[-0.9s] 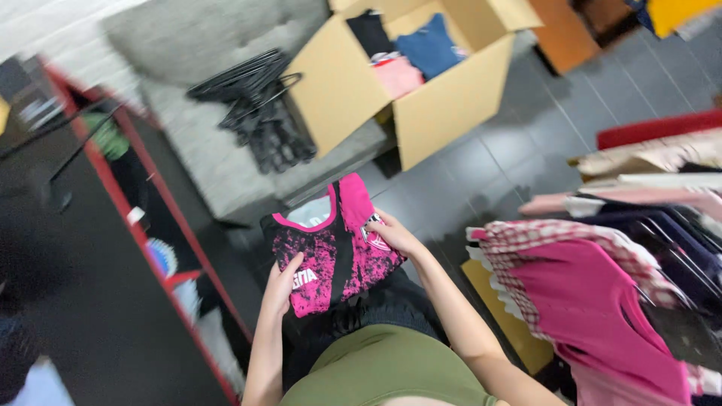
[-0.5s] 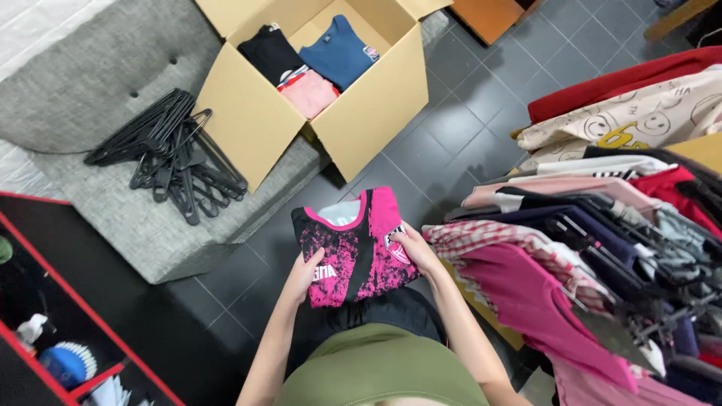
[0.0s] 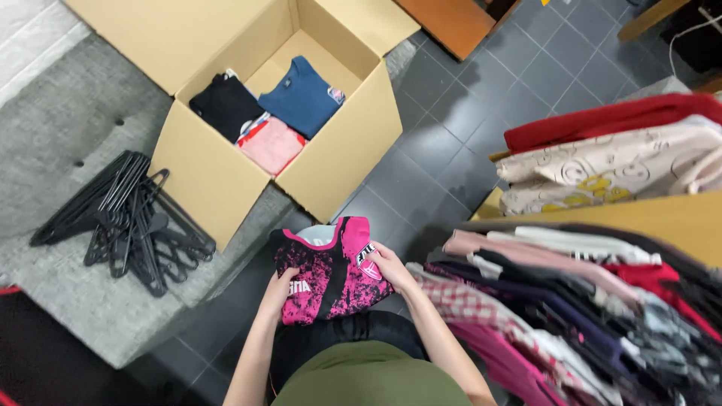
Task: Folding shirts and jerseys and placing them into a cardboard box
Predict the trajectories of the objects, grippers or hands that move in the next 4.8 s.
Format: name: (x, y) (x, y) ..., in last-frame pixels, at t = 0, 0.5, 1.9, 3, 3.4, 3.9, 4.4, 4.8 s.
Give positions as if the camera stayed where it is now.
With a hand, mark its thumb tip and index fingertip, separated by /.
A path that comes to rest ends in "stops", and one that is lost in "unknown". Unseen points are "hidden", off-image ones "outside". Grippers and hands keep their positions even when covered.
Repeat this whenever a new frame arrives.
pink and black jersey: (331, 273) (334, 169) (328, 60) (315, 62) (280, 25) (269, 50) (268, 68) (270, 74)
left hand: (304, 268)/(298, 263) (305, 165)/(301, 167) (313, 86)/(308, 95) (304, 92)/(299, 83) (268, 41)/(262, 40) (251, 62)/(252, 62) (267, 91)/(264, 92) (280, 86)/(272, 89)
right hand: (361, 256)/(357, 242) (362, 148)/(360, 149) (351, 51)/(354, 49) (348, 56)/(340, 50) (310, 20)/(300, 15) (286, 32)/(278, 32) (302, 60)/(297, 62) (301, 73)/(290, 66)

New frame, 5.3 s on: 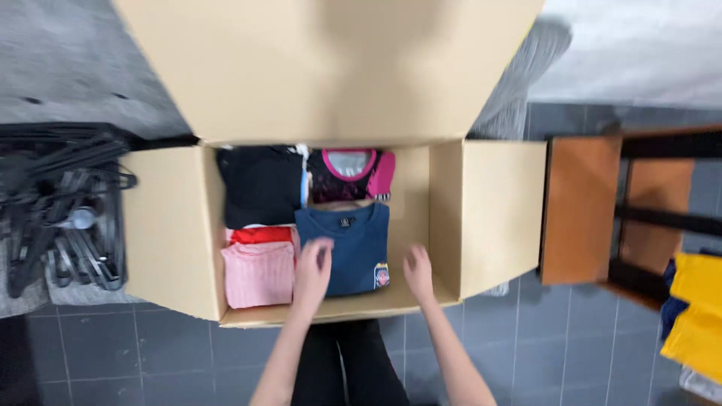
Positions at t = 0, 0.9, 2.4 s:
left hand: (328, 249)/(333, 244) outside outside
right hand: (404, 256)/(403, 247) (273, 402)/(280, 403) outside

